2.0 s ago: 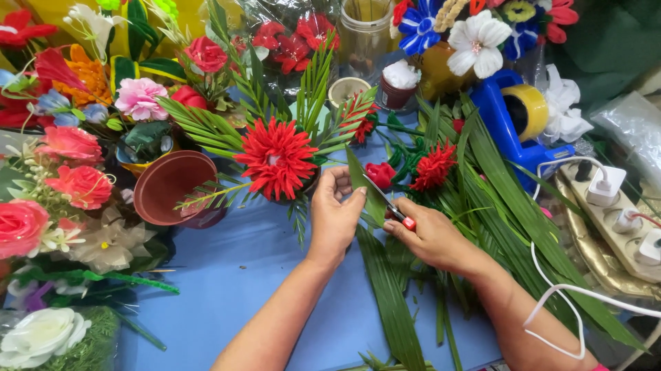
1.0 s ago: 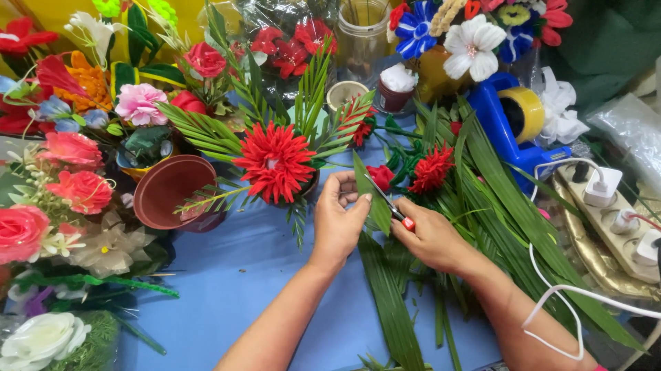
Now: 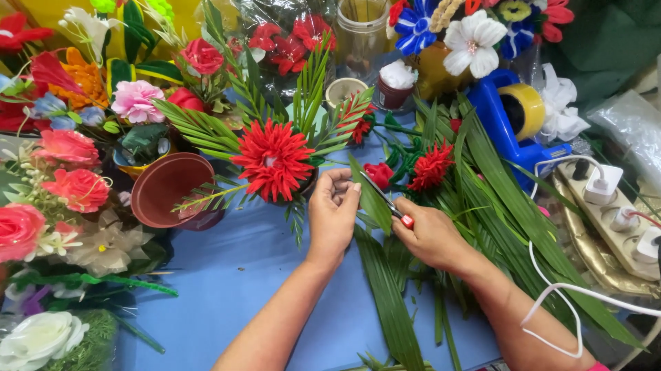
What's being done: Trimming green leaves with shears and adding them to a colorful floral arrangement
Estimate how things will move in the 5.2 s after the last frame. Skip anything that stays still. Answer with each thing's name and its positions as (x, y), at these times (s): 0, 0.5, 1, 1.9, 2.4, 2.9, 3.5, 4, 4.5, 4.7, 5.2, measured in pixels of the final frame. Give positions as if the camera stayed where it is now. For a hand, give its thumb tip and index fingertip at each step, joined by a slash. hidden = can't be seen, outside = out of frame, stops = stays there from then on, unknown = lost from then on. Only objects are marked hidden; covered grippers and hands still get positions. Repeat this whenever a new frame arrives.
red-handled shears: (396, 210) (396, 209) (397, 207) (404, 203) (423, 192) (426, 187) (416, 194) (417, 192) (416, 192) (415, 191) (412, 196)
small pointed green leaf piece: (372, 197) (381, 210) (384, 212) (385, 203) (388, 195) (379, 197) (362, 224) (303, 247) stops
long green palm leaf: (389, 299) (389, 299) (389, 299) (389, 299) (389, 299) (389, 299) (389, 299) (389, 299) (389, 299) (390, 303) (373, 278)
left hand: (354, 187)/(349, 173) (366, 194)/(361, 173) (371, 198)/(366, 174) (371, 186)/(371, 179) (365, 179)/(375, 177) (369, 195)/(371, 193) (357, 222)/(358, 211) (295, 250)/(283, 238) (404, 284)/(362, 247) (399, 286)/(373, 235) (360, 255)/(350, 231)
right hand: (392, 220)/(403, 222) (388, 216)/(396, 218) (389, 216)/(398, 217) (399, 211)/(387, 218) (396, 204)/(397, 183) (404, 194)/(399, 174) (400, 199)/(390, 180) (404, 198)/(396, 181) (403, 197)/(394, 181) (403, 198)/(395, 181) (403, 201)/(389, 188)

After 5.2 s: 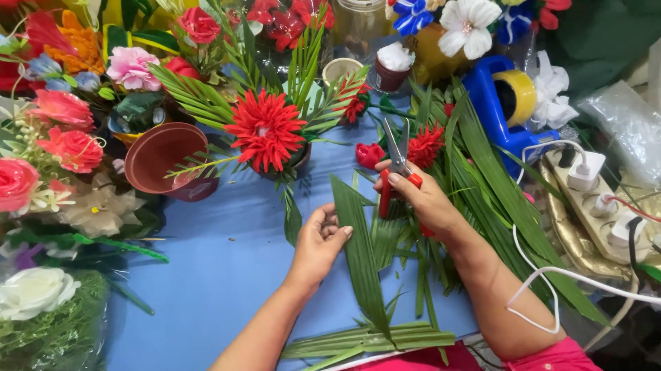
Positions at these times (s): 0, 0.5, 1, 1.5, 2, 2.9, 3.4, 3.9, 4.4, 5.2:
red-handled shears: (400, 171) (385, 191) (392, 196) (391, 203) (389, 211) (386, 230) (388, 231) (386, 229) stops
long green palm leaf: (360, 256) (362, 250) (378, 256) (370, 244) (360, 235) (354, 232) stops
left hand: (348, 230)/(340, 207) (352, 226)/(344, 211) (370, 242)/(364, 223) (357, 230)/(351, 218) (346, 222)/(340, 206) (341, 219)/(333, 207) (342, 223)/(337, 199) (350, 229)/(336, 201) stops
right hand: (391, 175)/(379, 164) (372, 203)/(365, 199) (381, 209)/(369, 197) (390, 206)/(374, 209) (380, 222)/(384, 239) (380, 241)/(386, 240) (386, 241)/(381, 231) (382, 241)/(389, 240) (382, 241)/(385, 238) (383, 240)/(386, 236)

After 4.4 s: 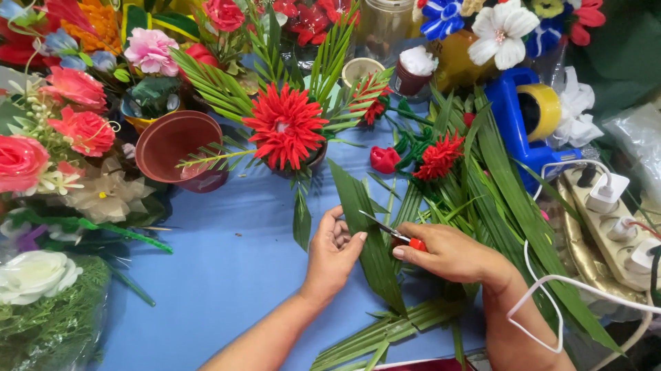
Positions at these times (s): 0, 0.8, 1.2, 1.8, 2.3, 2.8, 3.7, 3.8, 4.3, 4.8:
red-handled shears: (400, 236) (397, 235) (396, 233) (394, 233) (390, 234) (389, 232) (402, 223) (403, 225) (363, 326) (407, 239)
long green palm leaf: (368, 236) (366, 235) (364, 235) (370, 243) (370, 249) (371, 266) (370, 269) (370, 269) (354, 256) (367, 227)
small diamond-shaped green leaf piece: hidden hidden hidden hidden hidden (355, 191) (357, 210) (361, 214) (354, 209) hidden
left hand: (363, 235)/(349, 207) (360, 235)/(347, 208) (358, 233)/(346, 205) (363, 238)/(346, 202) (358, 231)/(345, 198) (356, 230)/(332, 184) (354, 223)/(359, 207) (355, 227)/(364, 207) (337, 223)/(350, 201) (327, 215)/(340, 196)
right hand: (395, 249)/(397, 246) (396, 248)/(398, 243) (394, 245)/(404, 244) (389, 244)/(403, 245) (381, 245)/(400, 244) (382, 241)/(398, 241) (390, 238)/(388, 227) (389, 247)/(387, 231) (372, 365)/(356, 302) (405, 263)/(406, 219)

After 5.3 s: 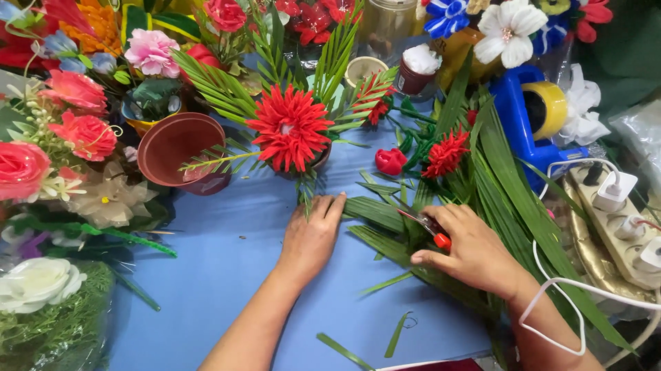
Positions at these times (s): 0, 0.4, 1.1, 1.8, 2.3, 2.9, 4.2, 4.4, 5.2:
red-handled shears: (430, 227) (375, 216) (405, 193) (413, 198) (383, 234) (384, 234) (393, 226) stops
long green palm leaf: (375, 214) (358, 208) (386, 187) (379, 203) stops
left hand: (332, 217)/(342, 196) (335, 225)/(335, 206) (340, 220)/(333, 213) (343, 209)/(344, 207) (353, 220)/(363, 208) (353, 219)/(363, 200) (348, 214)/(358, 201) (341, 211)/(362, 198) (357, 220)/(350, 211)
right hand: (414, 255)/(421, 212) (381, 232)/(378, 204) (407, 210)/(414, 177) (397, 212)/(391, 183) (375, 245)/(367, 216) (378, 243)/(366, 208) (385, 241)/(372, 238) (384, 238)/(374, 240) (387, 234)/(378, 243)

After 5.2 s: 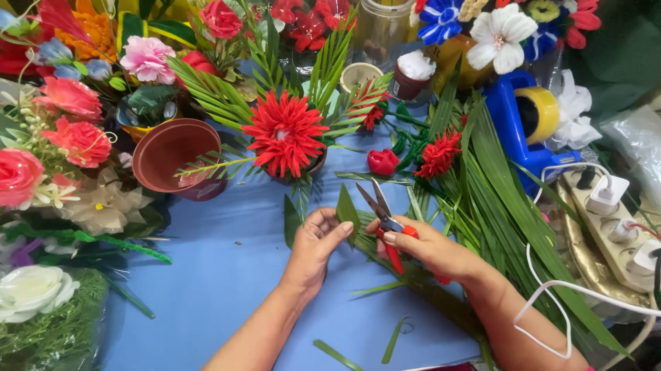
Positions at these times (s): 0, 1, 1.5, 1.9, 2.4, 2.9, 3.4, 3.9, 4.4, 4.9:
red-handled shears: (390, 225) (411, 207) (391, 237) (391, 232) stops
small diamond-shaped green leaf piece: (348, 213) (360, 227) (349, 220) (352, 217) (351, 217) (352, 217) (352, 221) (355, 221) (362, 230) (364, 233)
left hand: (352, 224)/(345, 214) (356, 233)/(354, 225) (347, 220)/(344, 214) (349, 220)/(346, 211) (346, 219)/(344, 211) (347, 219)/(344, 212) (344, 217)/(346, 213) (349, 219)/(351, 215) (355, 225)/(359, 220) (360, 227)/(364, 222)
right hand: (382, 237)/(373, 246) (403, 217)/(391, 224) (384, 250)/(382, 235) (385, 245)/(385, 231) (384, 242)/(386, 236) stops

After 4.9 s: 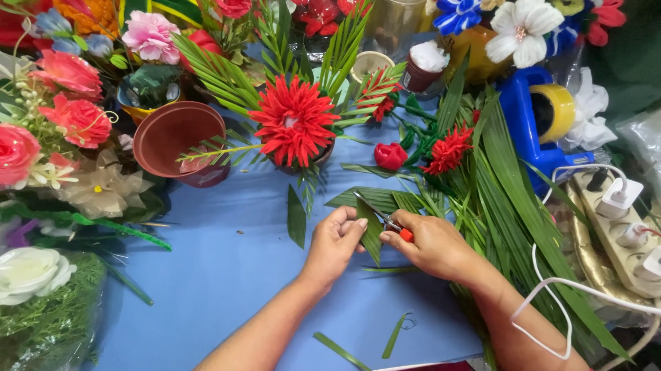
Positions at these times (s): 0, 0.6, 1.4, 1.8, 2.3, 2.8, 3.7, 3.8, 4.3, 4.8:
small pointed green leaf piece: (296, 216) (296, 216) (296, 216) (296, 216) (300, 214) (327, 209) (298, 233) stops
small diamond-shaped green leaf piece: (369, 228) (370, 227) (316, 206) (274, 198) (272, 207) (271, 215) (258, 197) (262, 203) (256, 194) (295, 206)
left hand: (365, 222)/(370, 217) (366, 222)/(370, 217) (304, 201)/(309, 189) (269, 202)/(274, 197) (314, 232)/(291, 203) (325, 230)/(318, 207) (269, 212)/(261, 198) (274, 218)/(261, 197) (267, 209)/(253, 184) (284, 210)/(282, 183)
right hand: (385, 236)/(392, 233) (385, 232)/(392, 231) (386, 230)/(392, 204) stops

